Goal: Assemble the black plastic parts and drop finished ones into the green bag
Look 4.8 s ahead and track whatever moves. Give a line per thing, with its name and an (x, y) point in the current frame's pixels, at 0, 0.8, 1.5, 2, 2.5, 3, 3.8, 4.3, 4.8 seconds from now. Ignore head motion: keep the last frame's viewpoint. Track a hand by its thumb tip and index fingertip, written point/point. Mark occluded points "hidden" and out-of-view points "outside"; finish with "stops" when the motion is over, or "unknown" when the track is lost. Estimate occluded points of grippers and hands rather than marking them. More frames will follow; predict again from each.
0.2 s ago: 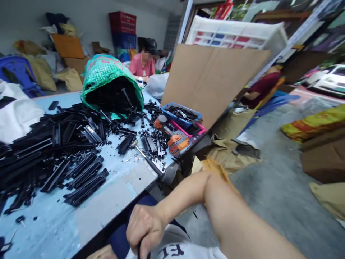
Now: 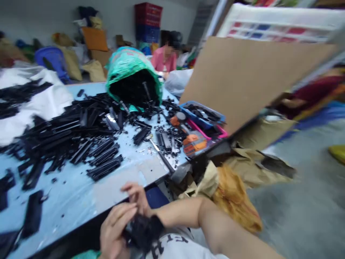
black plastic hinged piece: hidden (88, 130) (129, 183) (118, 180) (137, 172) (134, 167) (130, 169) (124, 174) (131, 179)
left hand: (123, 252)/(135, 209) (86, 173)/(79, 164) (50, 166)/(48, 166) (43, 171)/(38, 167) (138, 183)/(136, 175) (121, 181)/(121, 176) (125, 176)/(124, 167) (119, 180)/(117, 171) (104, 183)/(108, 175)
right hand: (113, 208)/(111, 202) (87, 133)/(88, 129) (129, 184)/(122, 180) (121, 186)/(116, 179) (139, 177)/(134, 171) (134, 171)/(129, 165) (130, 176)/(122, 165) (126, 176)/(120, 165) (138, 127)/(139, 124)

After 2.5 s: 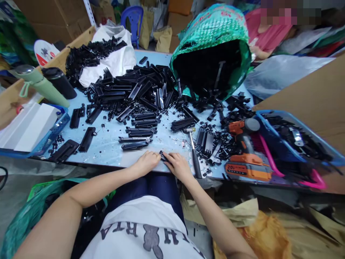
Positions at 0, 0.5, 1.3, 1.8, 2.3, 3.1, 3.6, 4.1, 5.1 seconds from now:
black plastic hinged piece: (163, 156) (164, 151) (160, 150) (153, 151) (157, 159) (153, 156) (148, 142) (147, 154) (151, 158)
black plastic strip: hidden hidden hidden hidden hidden (223, 112) (166, 121) (171, 152) (170, 159)
left hand: (162, 166)/(163, 158) (149, 156)/(149, 151) (154, 154)/(157, 145) (148, 153)/(148, 145) (135, 148)/(140, 144) (151, 156)/(155, 153) (150, 144)/(154, 138) (154, 157)/(157, 154) (159, 165)/(156, 155)
right hand: (164, 162)/(162, 153) (163, 154)/(160, 146) (159, 156)/(156, 142) (155, 154)/(153, 142) (186, 113)/(188, 111) (221, 112)/(223, 108) (179, 122)/(173, 111) (172, 159)/(172, 154) (164, 162)/(168, 159)

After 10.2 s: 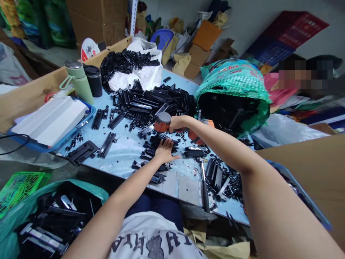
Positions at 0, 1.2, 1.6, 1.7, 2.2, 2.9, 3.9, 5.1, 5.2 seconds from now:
orange cordless drill: (181, 127) (172, 152) (169, 168) (169, 172) (173, 175) (210, 141) (206, 160) (214, 201) (229, 211)
left hand: (179, 156)/(172, 142) (172, 177)/(164, 158) (172, 178)/(166, 159) (172, 178)/(166, 159) (170, 175)/(166, 159) (167, 150)/(167, 141) (170, 175)/(164, 157) (163, 183)/(164, 168) (163, 184)/(164, 173)
right hand: (170, 133)/(169, 131) (162, 153)/(162, 149) (159, 167)/(159, 160) (158, 169)/(158, 161) (163, 173)/(158, 166) (191, 144)/(191, 142) (189, 163)/(188, 160) (188, 194)/(187, 187) (199, 198)/(196, 188)

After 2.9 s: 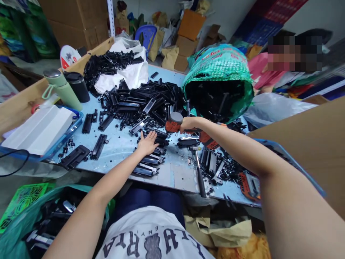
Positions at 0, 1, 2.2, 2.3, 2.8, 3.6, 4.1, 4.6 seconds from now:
orange cordless drill: (190, 127) (186, 146) (194, 182) (209, 188) (256, 181) (263, 191) stops
black plastic assembly: hidden hidden hidden hidden (141, 171) (155, 166) (166, 167) (171, 174)
left hand: (158, 144)/(158, 135) (162, 167)/(156, 151) (156, 176)/(157, 161) (157, 176)/(157, 166) (158, 174)/(157, 173) (152, 164)/(152, 166) (161, 172)/(160, 168) (165, 180)/(168, 177)
right hand: (179, 134)/(179, 133) (177, 152)/(177, 150) (178, 181)/(178, 175) (189, 184)/(186, 175) (233, 161)/(238, 163) (162, 142)/(161, 141) (166, 179)/(161, 164) (151, 178)/(149, 183)

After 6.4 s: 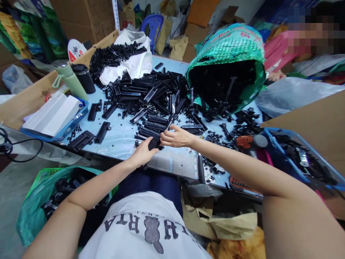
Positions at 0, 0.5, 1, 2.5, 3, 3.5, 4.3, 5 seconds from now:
green bag of finished parts: (65, 207) (65, 207) (65, 207) (65, 207) (65, 207) (65, 207) (65, 207) (73, 215)
bunch of black plastic pieces: (150, 129) (150, 129) (150, 129) (150, 129) (151, 138) (141, 146) (53, 217) hidden
left hand: (157, 148)/(155, 138) (155, 143)/(151, 127) (155, 143)/(151, 127) (156, 196)/(161, 171) (150, 162)/(150, 162) (143, 146)/(141, 144) (50, 222)/(35, 235) (62, 244)/(63, 253)
right hand: (162, 141)/(161, 142) (160, 131)/(162, 138) (164, 129)/(162, 139) (148, 160)/(144, 152) (160, 124)/(156, 119) (149, 137)/(146, 131) (76, 202)/(82, 193) (102, 187)/(108, 185)

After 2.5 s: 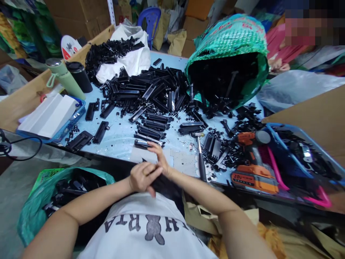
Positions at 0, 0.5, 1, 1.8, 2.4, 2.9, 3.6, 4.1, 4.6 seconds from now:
green bag of finished parts: (65, 205) (65, 205) (65, 205) (65, 205) (74, 215) (63, 221) (44, 220) outside outside
bunch of black plastic pieces: (151, 131) (149, 136) (134, 147) (30, 236) hidden hidden hidden hidden hidden
left hand: (156, 196)/(161, 170) (149, 161)/(150, 162) (143, 145)/(140, 143) (51, 224)/(36, 237) (64, 245)/(66, 253) outside outside unknown
right hand: (147, 159)/(143, 151) (160, 122)/(155, 117) (148, 136)/(145, 129) (76, 203)/(83, 193) (102, 187)/(109, 184) (100, 172)/(101, 173) (74, 175)/(81, 183) (11, 150)/(25, 153) (59, 153)/(66, 151)

